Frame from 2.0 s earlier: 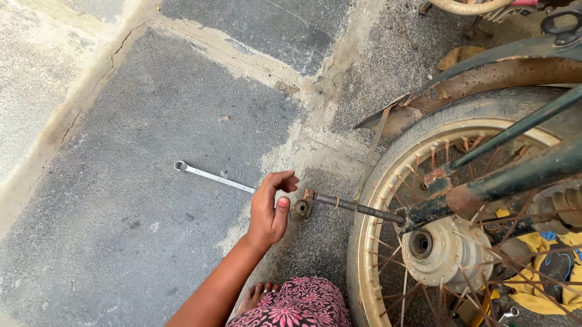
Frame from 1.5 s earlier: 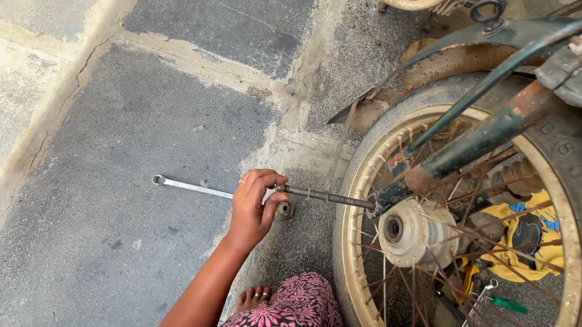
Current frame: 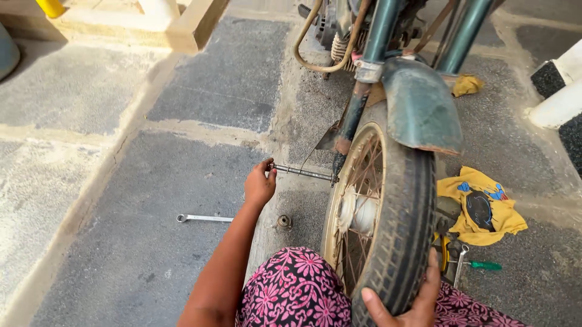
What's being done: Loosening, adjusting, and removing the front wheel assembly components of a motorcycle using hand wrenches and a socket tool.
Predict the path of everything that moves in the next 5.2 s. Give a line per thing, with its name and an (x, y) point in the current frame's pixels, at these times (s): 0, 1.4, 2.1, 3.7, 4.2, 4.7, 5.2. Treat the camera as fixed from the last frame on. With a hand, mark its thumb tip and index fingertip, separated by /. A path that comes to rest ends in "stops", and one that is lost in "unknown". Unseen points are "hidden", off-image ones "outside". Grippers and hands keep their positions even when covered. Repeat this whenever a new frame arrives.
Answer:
spoked motorcycle wheel with tire: (382, 218) (418, 228) (407, 221) (381, 206) (404, 224) (425, 226) (432, 246)
long steel axle bolt: (302, 173) (327, 202) (327, 202) (297, 191) (340, 210) (341, 208) (334, 209)
left hand: (274, 169)/(272, 160) (476, 204)/(410, 174) (469, 215)/(446, 185) (276, 196)/(260, 200) (327, 215)/(309, 225) (329, 218)/(308, 230) (322, 216)/(302, 221)
right hand: (371, 289)/(433, 250) outside/(511, 297) (493, 261)/(528, 236) (473, 267)/(508, 242) (471, 194)/(515, 165) (423, 160)/(458, 118) (430, 179)/(478, 158)

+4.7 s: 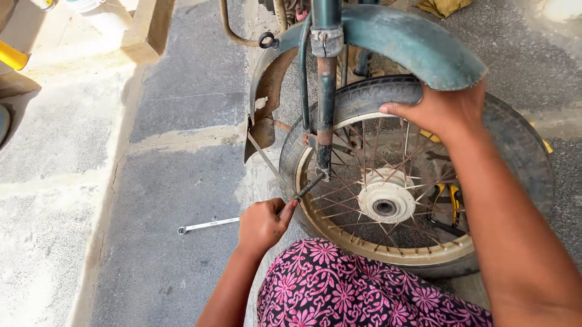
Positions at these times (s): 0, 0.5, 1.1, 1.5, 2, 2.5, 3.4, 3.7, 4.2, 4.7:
spoked motorcycle wheel with tire: (409, 182) (415, 211) (411, 208) (407, 213) (412, 224) (399, 224) (395, 222) (399, 223) (384, 233) (389, 225)
long steel axle bolt: (305, 191) (298, 193) (294, 192) (295, 190) (288, 181) (291, 187) (289, 188) (299, 192) (280, 204) (280, 204)
left hand: (295, 203)/(279, 220) (289, 202)/(273, 211) (287, 199)/(270, 205) (286, 197)/(269, 204) (274, 182)/(263, 186) (283, 194)/(268, 199) (282, 190)/(265, 195) (311, 191)/(284, 173) (473, 305)/(415, 250) (457, 311)/(405, 242)
right hand: (380, 115)/(410, 55) (385, 138)/(439, 97) (437, 139)/(470, 109) (437, 146)/(481, 110) (404, 155)/(468, 137) (388, 144)/(441, 126) (385, 142)/(434, 134) (371, 136)/(414, 126) (356, 137)/(403, 109) (329, 236)/(359, 197)

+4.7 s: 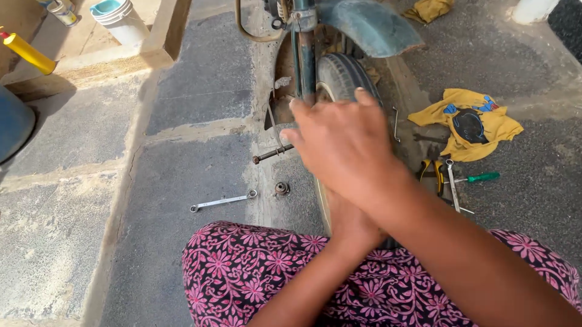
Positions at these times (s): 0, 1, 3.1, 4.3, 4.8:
spoked motorcycle wheel with tire: (350, 136) (348, 136) (337, 144) (354, 133) (359, 123)
round rusty brake plate: hidden (352, 173) (349, 171) (357, 164) (358, 158)
left hand: (401, 195)/(362, 147) (355, 200)/(303, 135) (328, 207)/(271, 160) (364, 177)/(306, 132) (374, 173)/(322, 117)
right hand: (303, 125)/(323, 101) (381, 166)/(369, 158) (377, 177)/(374, 178) (363, 174)/(363, 152) (359, 177)/(360, 143)

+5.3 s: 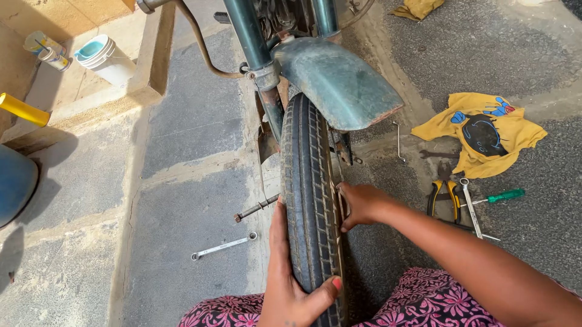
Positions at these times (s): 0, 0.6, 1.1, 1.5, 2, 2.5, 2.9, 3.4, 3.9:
spoked motorcycle wheel with tire: (311, 204) (309, 205) (313, 212) (309, 212) (309, 208) (307, 211) (312, 218) (314, 226) (320, 229)
left hand: (333, 280)/(277, 205) (336, 288)/(279, 205) (342, 286)/(279, 204) (339, 285)/(278, 204) (340, 291)/(278, 209) (341, 292)/(277, 211) (346, 285)/(281, 206) (346, 289)/(280, 210) (352, 300)/(281, 214)
right hand: (346, 234)/(342, 191) (346, 228)/(346, 183) (341, 232)/(339, 180) (343, 215)/(346, 188) (342, 221)/(346, 212) (343, 221)/(349, 210) (338, 218)/(345, 206) (341, 221)/(350, 211) (341, 227)/(348, 203)

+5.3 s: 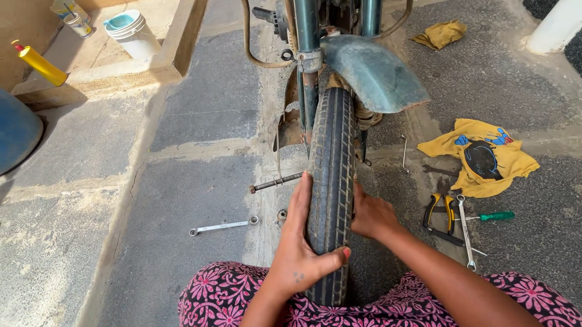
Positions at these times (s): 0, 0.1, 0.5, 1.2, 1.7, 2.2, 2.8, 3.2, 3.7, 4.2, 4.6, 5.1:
spoked motorcycle wheel with tire: (332, 191) (331, 191) (330, 193) (329, 193) (327, 184) (329, 174) (327, 167) (323, 164) (325, 166) (322, 181) (334, 199) (341, 218)
round rusty brake plate: hidden hidden (353, 203) (365, 201) (355, 196) (364, 179) (362, 173) (376, 178) (374, 169) hidden hidden hidden
left hand: (344, 253)/(302, 173) (344, 252)/(301, 172) (341, 256)/(298, 173) (342, 253)/(299, 175) (339, 251)/(296, 175) (336, 247)/(299, 175) (337, 243)/(296, 176) (330, 240)/(297, 170) (328, 241)/(296, 177) (334, 244)/(293, 169) (356, 251)/(306, 177) (422, 261)/(352, 195)
right hand: (345, 221)/(356, 178) (347, 221)/(356, 179) (349, 224)/(359, 179) (377, 219)/(367, 182) (366, 211)/(354, 180) (372, 194)/(363, 173) (368, 190)/(362, 166) (381, 196)/(378, 169) (389, 186)/(380, 165) (393, 195)/(386, 178) (379, 187)/(377, 172) (421, 194)/(411, 185)

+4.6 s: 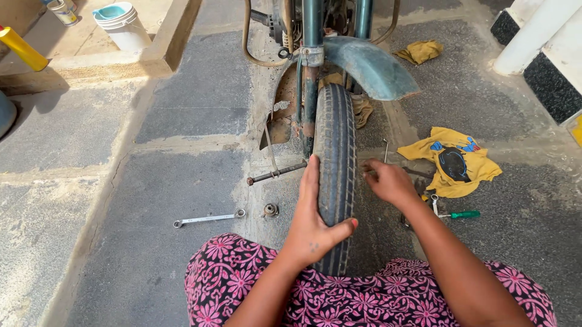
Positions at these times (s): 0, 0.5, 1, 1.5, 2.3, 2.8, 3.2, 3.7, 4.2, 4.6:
spoked motorcycle wheel with tire: (336, 177) (338, 201) (354, 196) (369, 194) (389, 194) (389, 187) stops
long steel axle bolt: (276, 173) (276, 173) (276, 173) (295, 185) (297, 179) (297, 178) (296, 180) (300, 179) stops
left hand: (354, 224)/(311, 157) (411, 234)/(351, 175) (326, 202)/(317, 157) (282, 198)/(269, 187) (275, 193)/(273, 182) (276, 187)/(273, 173) (277, 191)/(275, 170) stops
right hand: (369, 180)/(368, 167) (410, 179)/(401, 173) (412, 174)/(424, 165) (435, 173)/(458, 169) (496, 185)/(498, 195) (500, 162)/(489, 171) (496, 155)/(491, 162) (354, 140)/(362, 115) (334, 152)/(329, 118) (333, 153)/(328, 118)

